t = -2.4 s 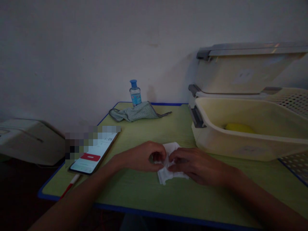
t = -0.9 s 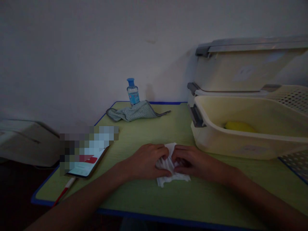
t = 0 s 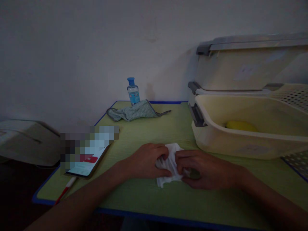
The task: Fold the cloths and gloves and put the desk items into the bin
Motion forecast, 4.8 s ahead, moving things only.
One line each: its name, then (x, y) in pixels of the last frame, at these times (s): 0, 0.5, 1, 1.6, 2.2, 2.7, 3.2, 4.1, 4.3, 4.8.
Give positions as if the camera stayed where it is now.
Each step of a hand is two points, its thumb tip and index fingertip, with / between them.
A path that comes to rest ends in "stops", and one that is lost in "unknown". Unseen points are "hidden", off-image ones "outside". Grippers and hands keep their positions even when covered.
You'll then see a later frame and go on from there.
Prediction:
small white cloth: (172, 165) (172, 165) (172, 165) (170, 164) (174, 164) (174, 164) (173, 165) (169, 169) (168, 168) (164, 149)
left hand: (170, 176)/(165, 161) (170, 175)/(165, 161) (170, 175)/(164, 161) (172, 175)/(166, 161) (171, 176)/(165, 161) (171, 176)/(165, 161) (170, 175)/(165, 161) (171, 175)/(165, 162) (170, 173)/(165, 160) (165, 154)/(158, 149)
right hand: (185, 177)/(183, 179) (188, 175)/(184, 179) (187, 175)/(185, 181) (175, 169)/(179, 173) (189, 167)/(190, 171) (194, 168)/(193, 174) (191, 172)/(191, 178) (164, 188)/(162, 149) (168, 183)/(163, 148) (175, 158)/(167, 157)

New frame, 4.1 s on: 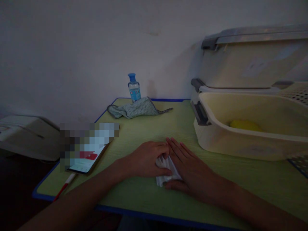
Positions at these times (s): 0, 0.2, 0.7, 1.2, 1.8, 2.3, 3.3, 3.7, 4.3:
small white cloth: (170, 168) (169, 167) (165, 147) (168, 144) (168, 142) (168, 141) (169, 142) (169, 148) (170, 145)
left hand: (172, 174)/(166, 160) (171, 173)/(166, 158) (166, 153)/(158, 147) (167, 157)/(163, 149) (165, 159)/(164, 149) (161, 146)/(165, 145) (163, 147)/(169, 147) (165, 144)/(168, 147) (168, 143)/(165, 144)
right hand: (164, 187)/(163, 148) (168, 183)/(163, 147) (176, 157)/(168, 156) (182, 148)/(173, 146) (175, 156)/(170, 154) (175, 154)/(170, 148) (178, 150)/(171, 147) (176, 149)/(174, 146) (176, 146)/(174, 142)

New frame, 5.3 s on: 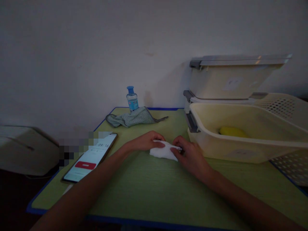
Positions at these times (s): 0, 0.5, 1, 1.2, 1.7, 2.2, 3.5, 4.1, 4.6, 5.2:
small white cloth: (165, 151) (165, 152) (165, 152) (164, 152) (163, 150) (167, 150) (176, 162) (177, 162) (178, 160) (179, 163)
left hand: (165, 146)/(165, 147) (166, 142)/(165, 146) (165, 141)/(164, 142) (164, 141)/(163, 137) (163, 140)/(163, 138) (165, 148)/(161, 148) (185, 170)/(185, 164) (188, 176)/(184, 159) (188, 179)/(186, 168) (190, 187)/(185, 163)
right hand: (173, 148)/(172, 146) (176, 146)/(173, 146) (174, 147)/(169, 148) (173, 147)/(168, 149) (173, 156)/(166, 150) (177, 152)/(167, 148) (171, 147)/(163, 152) (177, 138)/(171, 149) (176, 138)/(173, 148) (176, 138)/(175, 148)

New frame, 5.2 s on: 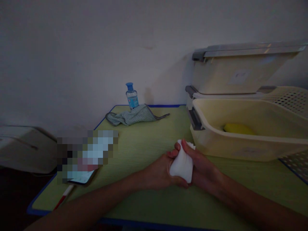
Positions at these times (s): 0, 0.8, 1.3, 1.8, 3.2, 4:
small white cloth: (182, 163) (185, 155) (185, 156) (187, 153) (186, 150) (185, 150)
left hand: (194, 188)/(189, 163) (193, 173)/(189, 171) (191, 172)/(190, 169) (185, 157)/(188, 180) (188, 164)/(185, 173) (188, 161)/(185, 174)
right hand: (178, 136)/(177, 147) (188, 133)/(181, 140) (188, 132)/(181, 141) (190, 127)/(186, 136) (182, 149)/(178, 141) (183, 141)/(180, 139)

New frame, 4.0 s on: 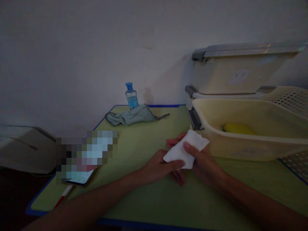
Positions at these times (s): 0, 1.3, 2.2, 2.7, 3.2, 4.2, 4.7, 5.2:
small white cloth: (185, 150) (183, 151) (178, 141) (178, 140) (180, 138) (173, 147) (170, 146) (177, 155)
left hand: (188, 161)/(185, 174) (186, 164)/(182, 164) (183, 152)/(180, 159) (183, 151)/(180, 156) (176, 143)/(175, 147) (173, 148)/(175, 139) (174, 143)/(171, 137) (170, 152)/(176, 152)
right hand: (183, 141)/(180, 139) (188, 133)/(183, 135) (179, 145)/(175, 141) (179, 141)/(176, 134) (181, 141)/(180, 136) (177, 147)/(175, 144) (178, 151)/(173, 145) (177, 146)/(175, 138)

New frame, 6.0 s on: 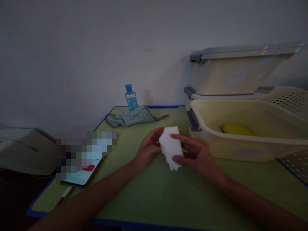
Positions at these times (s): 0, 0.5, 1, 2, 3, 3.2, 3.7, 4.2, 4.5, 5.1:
small white cloth: (171, 148) (171, 148) (169, 151) (236, 121) (227, 135) (224, 137) (224, 139) (226, 137) (227, 140) (227, 134)
left hand: (164, 145)/(164, 128) (167, 140)/(166, 133) (169, 144)/(165, 136) (159, 132)/(167, 137) unknown
right hand: (173, 157)/(171, 136) (174, 157)/(170, 140) (173, 159)/(169, 143) (248, 129)/(221, 106) (236, 138)/(216, 124) (237, 142)/(213, 125) (233, 143)/(212, 128) (230, 136)/(218, 135) (230, 145)/(219, 140) (253, 146)/(233, 144)

